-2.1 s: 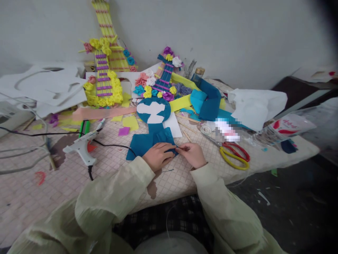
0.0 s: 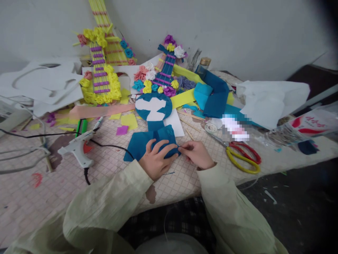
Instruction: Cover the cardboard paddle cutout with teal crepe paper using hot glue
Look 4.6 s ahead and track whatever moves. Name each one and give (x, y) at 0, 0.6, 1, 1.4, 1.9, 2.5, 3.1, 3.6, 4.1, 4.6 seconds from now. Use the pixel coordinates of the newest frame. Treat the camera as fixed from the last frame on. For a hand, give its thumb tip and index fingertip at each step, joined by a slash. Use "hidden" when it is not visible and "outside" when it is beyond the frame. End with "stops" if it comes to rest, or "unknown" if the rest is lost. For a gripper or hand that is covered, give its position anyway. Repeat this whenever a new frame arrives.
paddle cutout wrapped in teal crepe paper: (155, 126) (155, 126) (155, 125) (156, 124) (156, 124) (155, 125) (155, 125) (152, 127) (169, 114) (163, 90)
left hand: (172, 163)/(179, 157) (170, 162)/(176, 159) (168, 163)/(176, 158) (169, 162)/(177, 158) (166, 161)/(176, 158) (166, 162)/(176, 158) (168, 160)/(177, 155) (170, 197)/(173, 182) (167, 173)/(167, 178) (173, 179)/(176, 180)
right hand: (178, 148)/(180, 151) (180, 147)/(181, 150) (183, 150)/(180, 149) (185, 151)/(179, 149) (182, 147)/(180, 149) (179, 146)/(180, 149) (183, 146)/(180, 145) (171, 150)/(172, 138) (183, 177)/(187, 165) (196, 181)/(202, 170)

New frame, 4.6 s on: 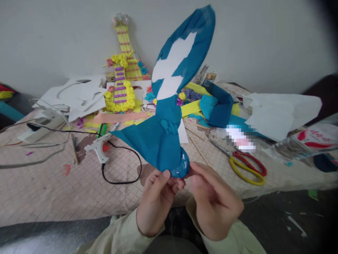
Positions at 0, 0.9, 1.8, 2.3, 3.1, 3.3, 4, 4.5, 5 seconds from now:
paddle cutout wrapped in teal crepe paper: (168, 106) (173, 107) (170, 114) (173, 116) (173, 120) (172, 118) (182, 148) (176, 125) (177, 128)
left hand: (172, 172)/(175, 173) (172, 175)/(173, 176) (173, 178)/(171, 167) stops
right hand: (190, 176)/(193, 164) (195, 169)/(190, 175) (188, 164)/(188, 165) (184, 165)/(185, 167) (178, 161)/(179, 160) (179, 160)/(180, 163) (183, 173)/(181, 172) (179, 164)/(179, 168) (180, 157)/(184, 166)

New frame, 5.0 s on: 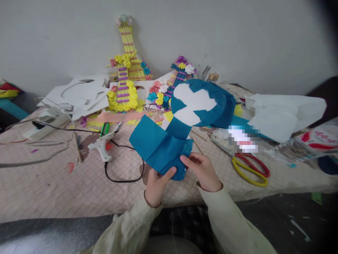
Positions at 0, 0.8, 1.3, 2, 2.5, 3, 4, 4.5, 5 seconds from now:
left hand: (174, 168)/(171, 156) (173, 169)/(171, 160) (171, 170)/(168, 162) (170, 172)/(167, 161) (171, 174)/(166, 162) (172, 174)/(170, 161) (171, 175)/(172, 167) (172, 176)/(173, 170) (171, 168)/(168, 159)
right hand: (182, 157)/(186, 166) (181, 159)/(182, 156) (179, 169)/(180, 165) (181, 164)/(182, 165) (181, 160)/(182, 163) (180, 162)/(178, 165) (182, 158)/(182, 164) (179, 161)/(176, 164) (181, 162)/(187, 172)

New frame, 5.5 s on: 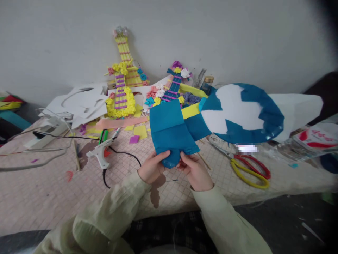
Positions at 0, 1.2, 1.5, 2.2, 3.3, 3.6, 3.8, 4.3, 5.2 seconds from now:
paddle cutout wrapped in teal crepe paper: (200, 125) (182, 126) (186, 124) (181, 126) (171, 121) stops
left hand: (171, 151)/(173, 148) (162, 143)/(161, 140) (163, 144)/(163, 141) (162, 145)/(161, 141) (160, 140)/(158, 135) (161, 141)/(158, 135) (161, 141)/(158, 136) (158, 141)/(156, 139) (161, 142)/(160, 136)
right hand: (180, 152)/(181, 159) (173, 143)/(167, 140) (171, 135)/(166, 137) (171, 143)/(169, 143) (173, 135)/(172, 139) (173, 136)/(175, 139) (179, 134)/(179, 135) (181, 134)/(179, 137) (166, 143)/(169, 152)

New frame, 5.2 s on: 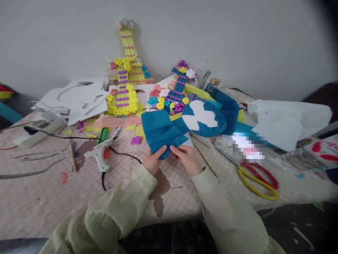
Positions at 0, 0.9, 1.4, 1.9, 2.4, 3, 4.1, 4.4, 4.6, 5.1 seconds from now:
paddle cutout wrapped in teal crepe paper: (182, 125) (183, 123) (187, 125) (189, 128) (183, 125) (189, 128) (190, 143) (190, 144) (190, 144) (186, 143)
white hot glue gun: (99, 152) (99, 152) (99, 152) (99, 152) (99, 152) (99, 152) (98, 153) (88, 156) (88, 155) (117, 168)
left hand: (167, 146)/(165, 139) (168, 147)/(167, 139) (170, 148)/(169, 142) (168, 146)/(170, 145) (163, 143)/(161, 143) (161, 142)/(160, 144) (105, 160)/(98, 167) (94, 166)/(91, 169) (99, 173)/(99, 173) (128, 179)/(126, 179)
right hand: (172, 147)/(174, 157) (173, 146)/(177, 152) (174, 146)/(173, 147) (173, 147)/(174, 148) (180, 159)/(182, 156) (169, 146)/(164, 147) (164, 146)/(157, 145) (164, 147)/(157, 147) (164, 147)/(158, 146) (162, 148)/(159, 149)

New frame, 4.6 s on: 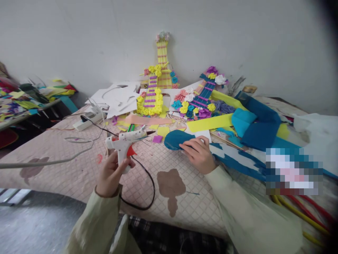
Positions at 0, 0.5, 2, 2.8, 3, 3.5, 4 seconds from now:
paddle cutout wrapped in teal crepe paper: (214, 151) (208, 149) (207, 150) (228, 132) (226, 131) (232, 130) (232, 124)
white hot glue gun: (124, 143) (141, 159) (233, 201) (248, 202) (239, 194) (231, 185) (223, 178)
left hand: (129, 159)/(128, 159) (150, 171)/(148, 170) (175, 151)/(168, 148) (187, 153)/(192, 149) (184, 154)/(191, 150) (181, 156)/(190, 152) (181, 156)/(186, 153)
right hand: (185, 149)/(179, 147) (183, 150)/(179, 151) (220, 200)/(218, 192) (230, 201)/(227, 208) (224, 199)/(221, 205) (219, 190)/(217, 201) (211, 185)/(210, 198)

